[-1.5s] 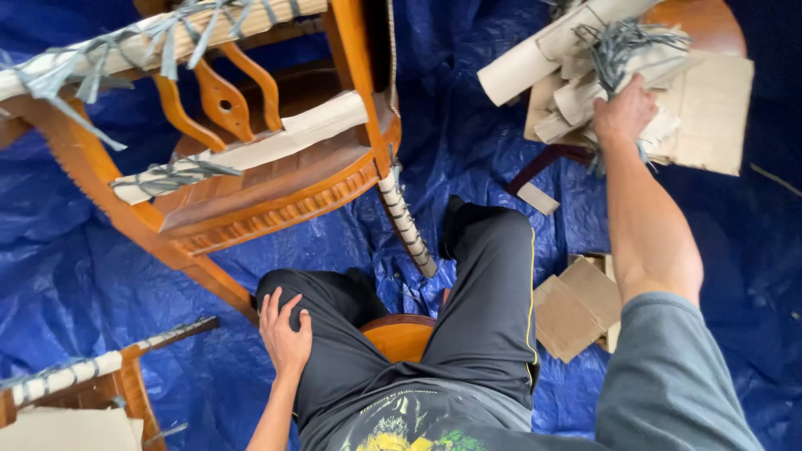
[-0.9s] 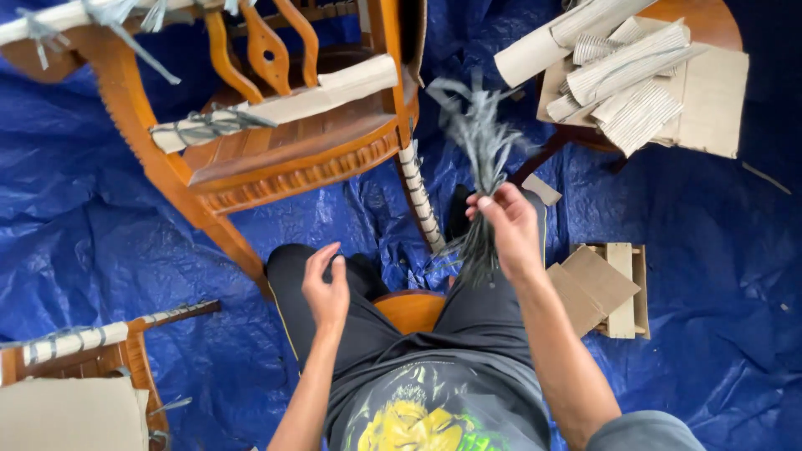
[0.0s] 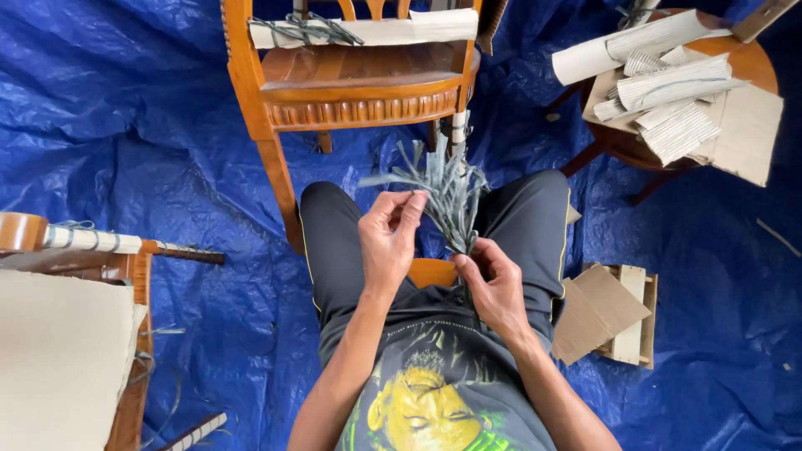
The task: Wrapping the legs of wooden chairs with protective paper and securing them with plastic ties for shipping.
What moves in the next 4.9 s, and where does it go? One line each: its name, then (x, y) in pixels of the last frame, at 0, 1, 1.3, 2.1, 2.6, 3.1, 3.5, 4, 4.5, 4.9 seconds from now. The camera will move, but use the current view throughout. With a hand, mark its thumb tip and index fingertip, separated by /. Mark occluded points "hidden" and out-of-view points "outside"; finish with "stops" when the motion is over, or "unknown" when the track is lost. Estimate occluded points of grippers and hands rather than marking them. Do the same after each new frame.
bundle of grey plastic ties: (461, 243) (691, 114) (625, 43) stops
grey plastic tie: hidden (360, 164) (426, 133) (403, 69) (401, 77) (403, 91) (408, 89) (402, 48) (409, 17) (389, 16)
left hand: (421, 196)/(424, 194) (342, 154)/(350, 153) (416, 119)/(423, 119) (393, 45)/(395, 26) (393, 32)/(393, 12) (401, 35)/(399, 23) (399, 22)/(408, 2) (396, 33)/(409, 3) (403, 29)/(412, 2) (400, 16)/(402, 7)
right hand: (458, 254)/(459, 245) (699, 67)/(730, 53) (456, 136)/(447, 124) (404, 61)/(396, 60) (409, 25)/(398, 44) (398, 46)/(401, 60) (397, 48)/(397, 63) (399, 51)/(389, 68) outside outside

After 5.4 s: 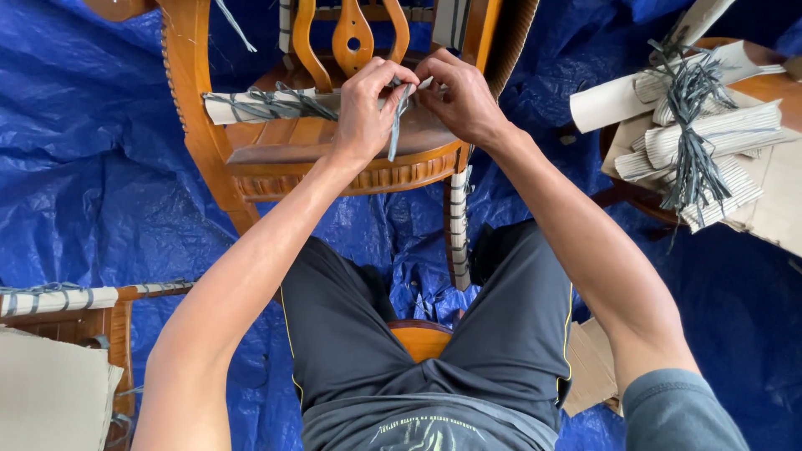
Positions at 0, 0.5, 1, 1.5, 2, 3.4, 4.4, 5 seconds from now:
grey plastic tie: (406, 98) (423, 126) (423, 74) (425, 91) (416, 90) (432, 98) (441, 71) (430, 89)
left hand: (408, 85)/(413, 77) (422, 143)/(420, 136) (421, 63)/(416, 55) (411, 100)/(416, 73) (412, 96)/(415, 92) (439, 131)/(427, 132) (435, 62)/(424, 68) (412, 98)/(410, 93)
right hand: (418, 95)/(417, 81) (432, 42)/(437, 47) (414, 91)/(414, 89) (422, 100)/(419, 94) (425, 97)/(426, 87) (430, 87)/(440, 81) (430, 86)/(429, 93) (433, 81)/(433, 91)

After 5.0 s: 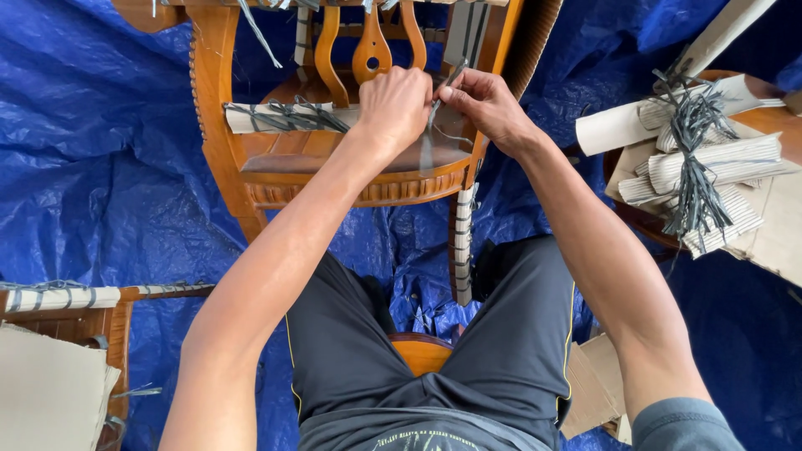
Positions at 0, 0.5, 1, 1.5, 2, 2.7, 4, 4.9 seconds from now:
bundle of grey plastic ties: (688, 154) (688, 154) (688, 154) (688, 154) (688, 154) (708, 161) (471, 373) outside
grey plastic tie: (436, 103) (438, 101) (439, 102) (440, 110) (441, 116) (473, 127) stops
left hand: (420, 109)/(418, 104) (427, 107)/(428, 100) (433, 108)/(423, 103) (434, 98)/(436, 91) (421, 87)/(419, 77) (372, 276)/(373, 263) (460, 319)/(453, 305) (428, 364)/(428, 336)
right hand: (441, 92)/(441, 102) (441, 101)/(445, 103) (444, 103)/(450, 93) (448, 102)/(454, 93) (456, 135)/(463, 127) (670, 158)/(704, 153) (460, 338)/(465, 333) (470, 386)/(469, 377)

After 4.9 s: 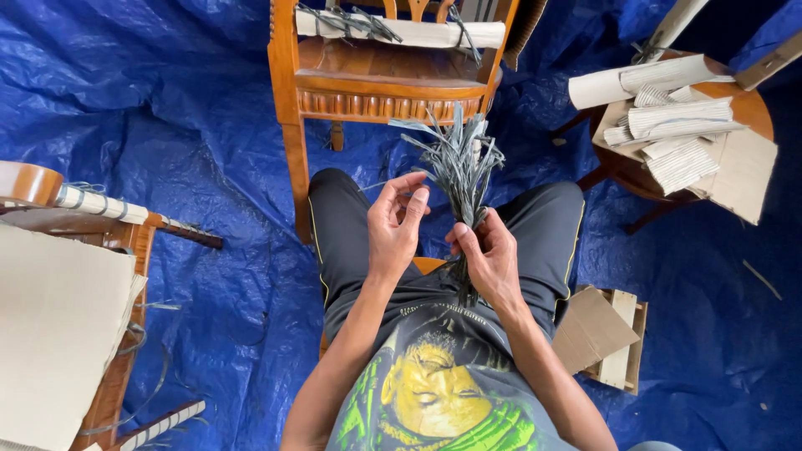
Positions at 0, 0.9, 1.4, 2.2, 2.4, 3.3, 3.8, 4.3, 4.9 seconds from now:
left hand: (424, 192)/(424, 176) (451, 204)/(433, 202) (443, 200)/(435, 201) (437, 201)/(434, 200) (436, 200)/(435, 199) (403, 186)/(414, 185) (388, 182)/(400, 184) (386, 180)/(386, 169) (423, 200)/(413, 178)

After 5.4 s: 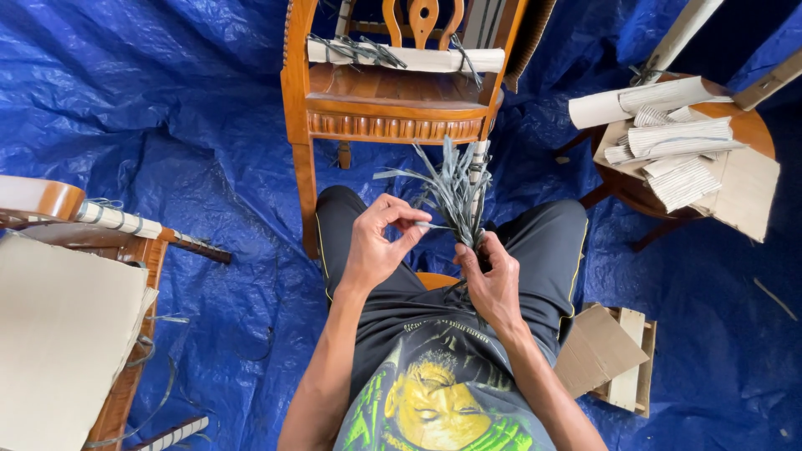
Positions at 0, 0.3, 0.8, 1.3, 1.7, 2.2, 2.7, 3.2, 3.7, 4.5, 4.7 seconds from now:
bundle of grey plastic ties: (470, 241) (468, 240) (456, 246) (504, 232) (636, 168) (690, 79) stops
grey plastic tie: (436, 227) (436, 229) (393, 196) (276, 162) (345, 187) (459, 172) (535, 69) (481, 96) (477, 101) (501, 14) (497, 13)
left hand: (422, 225)/(421, 213) (426, 233)/(417, 228) (390, 204)/(380, 203) (245, 188)/(239, 194) (333, 192)/(331, 197) (450, 171)/(445, 174) (493, 14)/(488, 15) (476, 46)/(486, 34) (467, 51)/(470, 51) (476, 15)/(480, 14) (469, 19)/(470, 22)
right hand: (459, 244)/(462, 246) (458, 244)/(461, 247) (448, 251)/(451, 252) (499, 245)/(500, 247) (638, 152)/(639, 150) (552, 105)/(546, 101) (543, 69)/(536, 78) (490, 49)/(491, 51) (487, 58)/(487, 58) (513, 1)/(511, 1) outside

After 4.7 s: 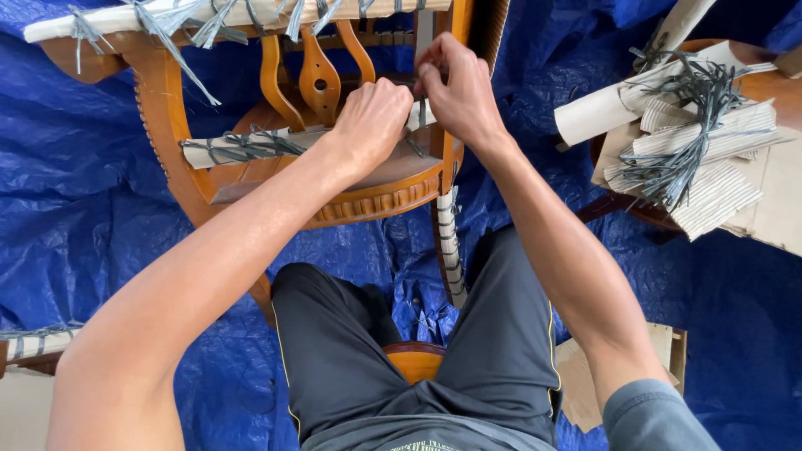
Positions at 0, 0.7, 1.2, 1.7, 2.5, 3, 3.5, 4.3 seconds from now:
grey plastic tie: (421, 110) (422, 120) (423, 139) (423, 136) (428, 122) (420, 123) (420, 119) (425, 114)
left hand: (387, 115)/(389, 118) (401, 108)/(408, 95) (429, 118)/(413, 113) (403, 85)/(402, 84) (436, 79)/(435, 70) (403, 112)/(417, 103) (404, 100)/(409, 103) (400, 66)/(417, 64)
right hand: (425, 61)/(426, 63) (445, 51)/(440, 43) (412, 146)/(402, 142) (436, 172)/(432, 182) (422, 108)/(416, 109) (425, 122)/(419, 110) (428, 119)/(434, 109) (438, 141)/(439, 143)

